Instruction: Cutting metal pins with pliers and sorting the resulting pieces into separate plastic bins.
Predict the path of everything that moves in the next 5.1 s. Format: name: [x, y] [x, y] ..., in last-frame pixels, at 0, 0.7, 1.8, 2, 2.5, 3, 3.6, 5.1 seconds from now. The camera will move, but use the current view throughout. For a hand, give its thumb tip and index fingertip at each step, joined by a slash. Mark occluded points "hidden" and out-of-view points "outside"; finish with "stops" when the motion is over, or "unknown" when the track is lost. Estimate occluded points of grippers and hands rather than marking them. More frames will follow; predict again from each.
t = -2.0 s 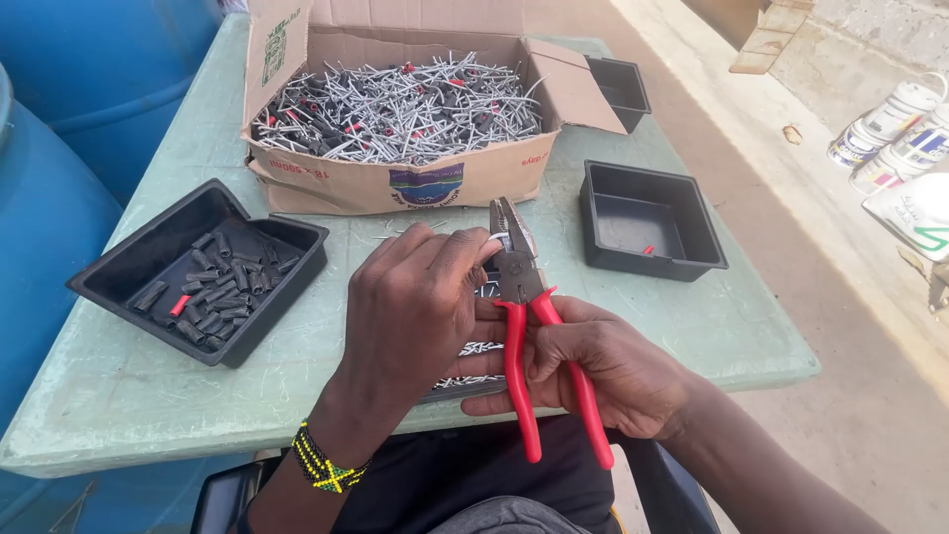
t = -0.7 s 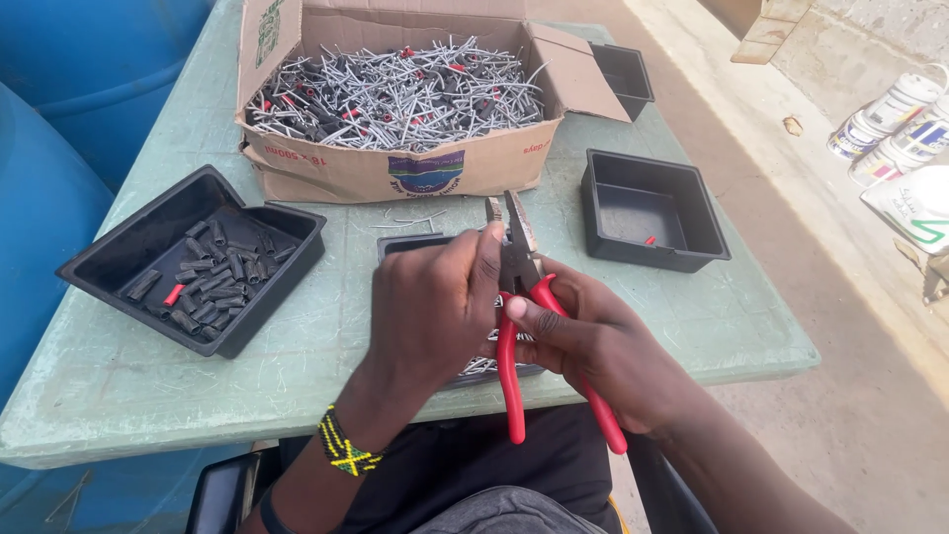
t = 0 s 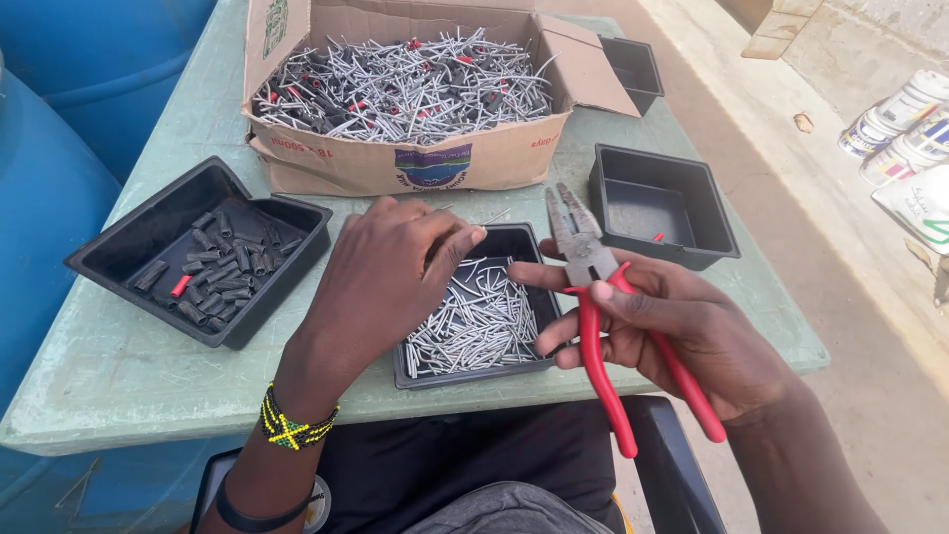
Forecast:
red-handled pliers: [598, 282] [603, 301] [597, 320] [580, 315] [570, 313] [557, 313] [581, 293] [549, 276]
metal pin: hidden hidden [518, 173] [519, 194] [524, 260] [547, 273] [567, 248] hidden
left hand: [475, 234]/[462, 245] [430, 185]/[417, 202] [495, 184]/[507, 178] [484, 246]/[512, 214] [463, 275]/[503, 257] [513, 275]/[532, 279] [663, 518]/[665, 468] [700, 460]/[650, 435]
right hand: [590, 288]/[541, 277] [601, 312]/[571, 299] [618, 396]/[549, 304] [600, 384]/[537, 289] [587, 380]/[528, 283] [570, 380]/[520, 304] [580, 312]/[556, 276] [529, 289]/[504, 297]

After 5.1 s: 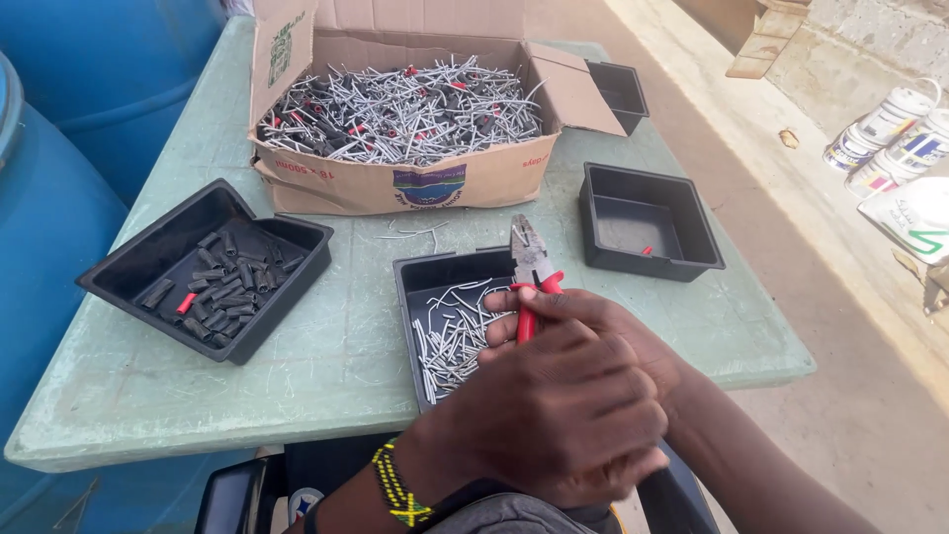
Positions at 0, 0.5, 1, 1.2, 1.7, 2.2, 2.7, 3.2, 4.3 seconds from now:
red-handled pliers: [535, 283] [537, 290] [542, 298] [548, 301] [566, 301] [571, 300] [582, 282] [585, 318] [545, 297]
metal pin: hidden [515, 250] [518, 251] [526, 258] [533, 255] [483, 249] hidden hidden hidden
left hand: [676, 449]/[630, 429] [526, 265]/[506, 247] [503, 256]/[484, 268] [514, 268]/[496, 285] [510, 266]/[499, 280] [462, 245]/[454, 267] [436, 248]/[454, 237] [417, 232]/[409, 220] [444, 199]/[449, 192]
right hand: [519, 297]/[495, 305] [519, 333]/[490, 312] [532, 321]/[492, 309] [530, 322]/[498, 312] [559, 320]/[511, 313] [587, 296]/[557, 311] [599, 280]/[517, 281] [590, 311]/[525, 316] [565, 361]/[513, 324]

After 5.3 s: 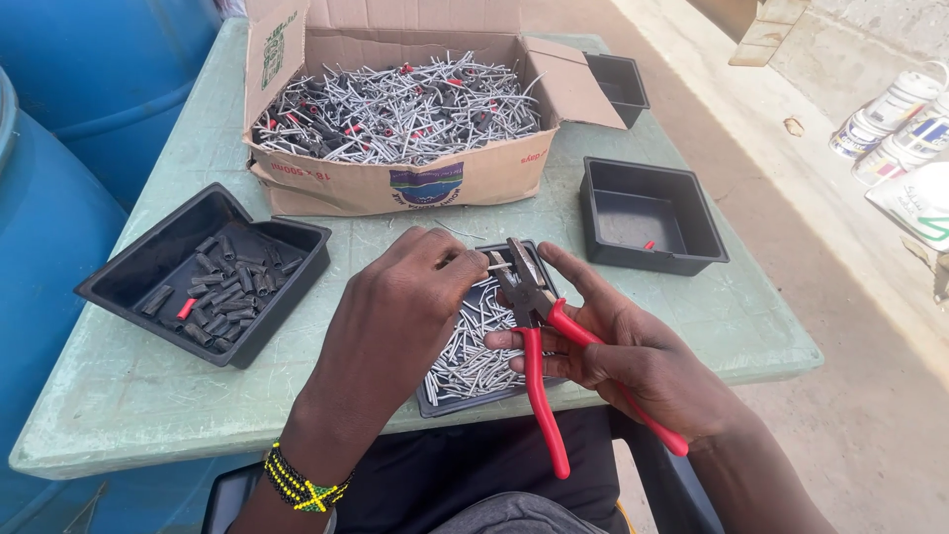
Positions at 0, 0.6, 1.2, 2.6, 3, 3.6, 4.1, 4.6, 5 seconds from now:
red-handled pliers: [540, 316] [554, 298] [589, 232] [517, 319] [506, 316] [542, 277] [530, 295] [528, 304] [572, 280]
metal pin: [500, 266] [508, 250] [583, 153] [495, 250] [483, 246] [512, 219] [486, 241] [487, 239] [470, 272]
left hand: [449, 278]/[474, 277] [509, 267]/[474, 275] [548, 301]/[567, 299] [523, 352]/[560, 364] [668, 508]/[628, 440] [475, 247]/[488, 196] [431, 266]/[464, 239] [466, 270]/[472, 243] [450, 270]/[460, 261]
right hand: [584, 378]/[533, 248] [575, 341]/[559, 223] [581, 275]/[511, 250] [514, 327]/[504, 343] [509, 328]/[473, 320] [542, 349]/[483, 296] [530, 363]/[471, 315] [539, 370]/[467, 331] [580, 330]/[527, 290]

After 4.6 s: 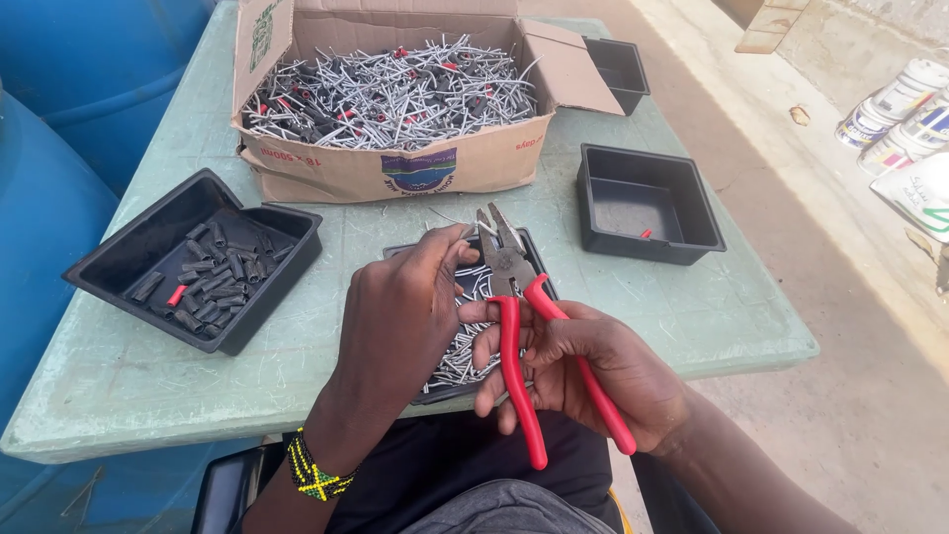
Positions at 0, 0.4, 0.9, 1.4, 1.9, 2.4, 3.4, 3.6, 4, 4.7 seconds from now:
red-handled pliers: [517, 291] [564, 267] [579, 257] [629, 213] [647, 269] [607, 296] [541, 296] [548, 298] [557, 281] [521, 316]
metal pin: [477, 225] [461, 259] hidden hidden hidden hidden hidden hidden hidden hidden
long curved metal pin: [448, 217] [448, 217] [448, 217] [448, 217] hidden hidden [519, 243] [514, 242] [519, 224] [480, 267]
left hand: [456, 256]/[463, 229] [440, 257]/[450, 247] [438, 268]/[436, 244] [396, 203]/[423, 202] [431, 201]/[437, 220] [454, 204]/[448, 220] [515, 316]/[500, 244] [510, 248]/[501, 248] [635, 471]/[616, 440] [653, 514]/[664, 483]
right hand: [528, 358]/[456, 319] [571, 318]/[519, 277] [602, 302]/[564, 214] [644, 268]/[593, 204] [656, 309]/[599, 276] [619, 343]/[557, 290] [541, 337]/[503, 283] [541, 313]/[526, 318] [541, 289]/[498, 271] [504, 326]/[460, 319]

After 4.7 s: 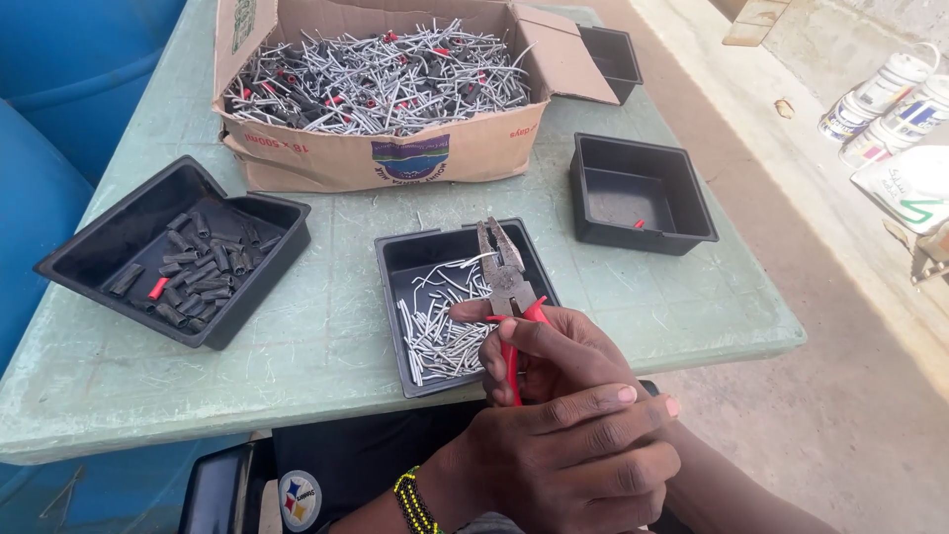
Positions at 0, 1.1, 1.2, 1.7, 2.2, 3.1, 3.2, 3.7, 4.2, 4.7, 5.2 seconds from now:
red-handled pliers: [516, 309] [512, 301] [515, 304] [519, 295] [558, 262] [529, 287] [527, 289] [537, 280] [537, 277] [523, 293] [530, 267]
long curved metal pin: [474, 260] hidden hidden [493, 232] [516, 205] [493, 226] [485, 229] [477, 233] [463, 240] [436, 229] hidden
left hand: [651, 507]/[659, 475] [655, 526]/[624, 486] [649, 519]/[622, 485] [679, 511]/[648, 479] [485, 240]/[463, 212] [464, 247]/[470, 262] [464, 244]/[467, 277] [456, 245]/[452, 277] [443, 256]/[432, 270] [427, 239]/[425, 268] [388, 251]/[405, 202]
right hand: [499, 320]/[453, 313] [469, 314]/[444, 315] [472, 316]/[444, 309] [489, 304]/[451, 291] [538, 276]/[496, 282] [524, 301]/[471, 272] [529, 296]/[471, 279] [529, 301]/[498, 238] [533, 306]/[511, 232] [525, 303]/[478, 269] [550, 263]/[501, 258]

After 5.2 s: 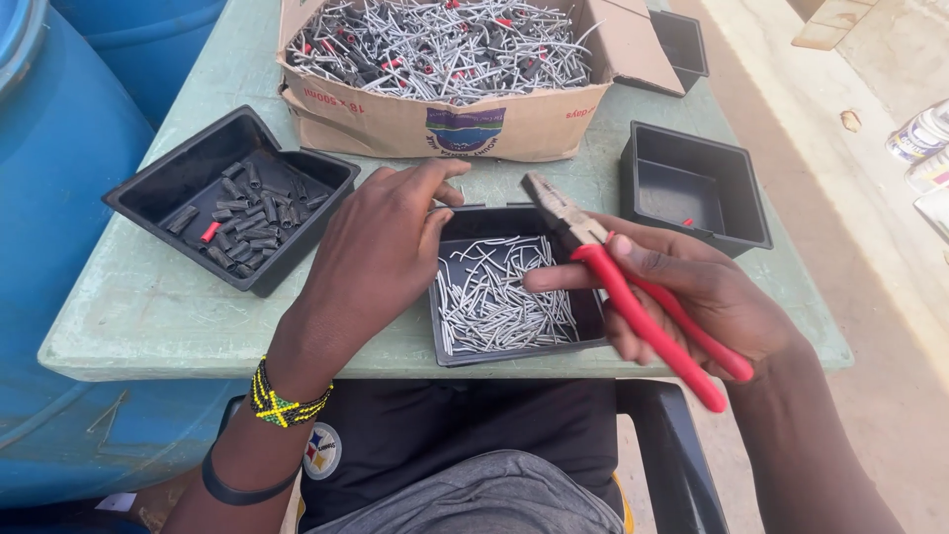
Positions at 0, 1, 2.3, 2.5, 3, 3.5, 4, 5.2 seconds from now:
red-handled pliers: [592, 246] [627, 271] [618, 220] [602, 261] [585, 277] [600, 265] [573, 259] [536, 246]
black plastic bin of bare metal pins: [513, 283] [542, 318] [508, 265] stops
short metal pin: hidden hidden [487, 158] [533, 175] [564, 225] [558, 213] [548, 204] hidden
left hand: [442, 217]/[465, 169] [457, 210]/[449, 207] [465, 160]/[478, 140] [504, 173]/[511, 167] [549, 225]/[554, 238] [703, 497]/[718, 437] outside/[663, 441] [651, 466]/[625, 426]
right hand: [616, 244]/[560, 235] [635, 272]/[617, 278] [615, 226]/[632, 173] [602, 287]/[608, 195] [593, 293]/[618, 185] [603, 279]/[614, 181] [568, 270]/[542, 249] [509, 248]/[530, 296]

